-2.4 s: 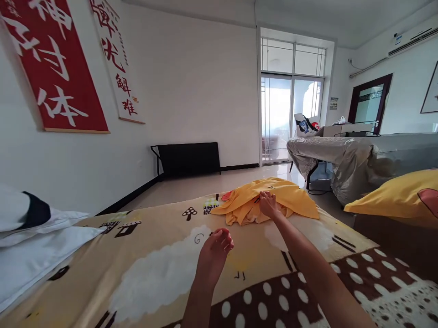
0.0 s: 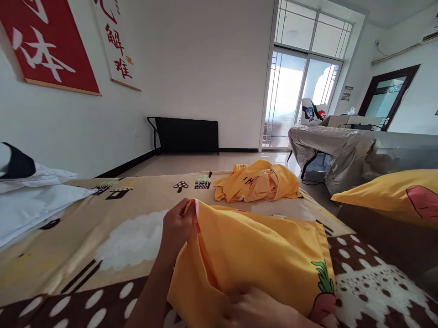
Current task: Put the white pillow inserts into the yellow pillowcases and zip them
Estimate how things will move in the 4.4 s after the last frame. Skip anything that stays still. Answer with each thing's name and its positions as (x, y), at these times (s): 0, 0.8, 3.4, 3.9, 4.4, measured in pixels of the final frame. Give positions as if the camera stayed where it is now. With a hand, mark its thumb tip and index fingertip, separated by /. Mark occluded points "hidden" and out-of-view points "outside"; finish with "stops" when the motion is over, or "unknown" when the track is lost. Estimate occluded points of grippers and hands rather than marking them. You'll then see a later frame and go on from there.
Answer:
yellow pillowcase with rabbit and carrot print: (250, 255) (221, 244) (224, 238) (221, 240) (226, 249)
left hand: (196, 204)/(196, 212) (184, 202)/(181, 208) unknown

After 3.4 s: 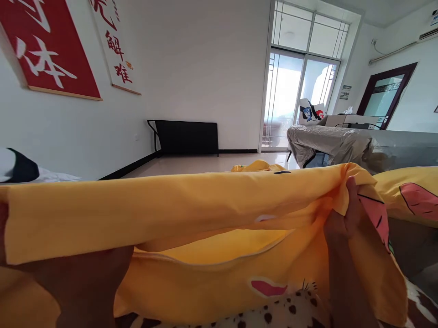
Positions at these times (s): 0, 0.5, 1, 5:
yellow pillowcase with rabbit and carrot print: (219, 237) (216, 238) (222, 247) (225, 270)
right hand: (336, 197)/(347, 179) (326, 196)/(331, 177) (294, 200)/(295, 183) (285, 204)/(290, 196)

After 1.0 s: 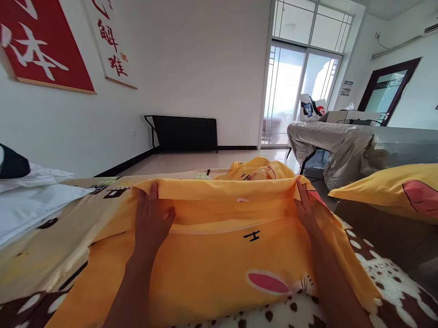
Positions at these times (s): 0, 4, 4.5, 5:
yellow pillowcase with rabbit and carrot print: (222, 246) (225, 267) (225, 270) (226, 264)
right hand: (295, 198)/(297, 180) (285, 201)/(291, 193) (296, 205)/(289, 201) (298, 202)/(292, 199)

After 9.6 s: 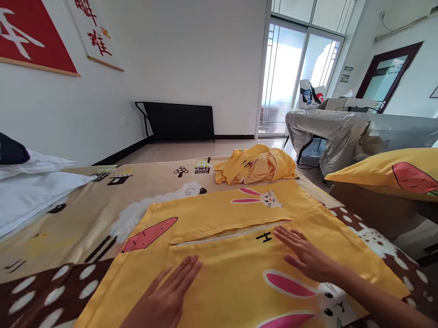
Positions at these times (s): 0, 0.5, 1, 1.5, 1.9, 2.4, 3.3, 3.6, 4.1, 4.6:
left hand: (176, 302)/(204, 271) (250, 291)/(257, 264) unknown
right hand: (285, 261)/(274, 237) (187, 305)/(183, 278) (306, 282)/(304, 255) (288, 282)/(263, 259) (256, 260)/(241, 251) (281, 251)/(270, 237) (315, 235)/(309, 222) (260, 296)/(246, 273) (268, 297)/(256, 269) (323, 277)/(317, 252)

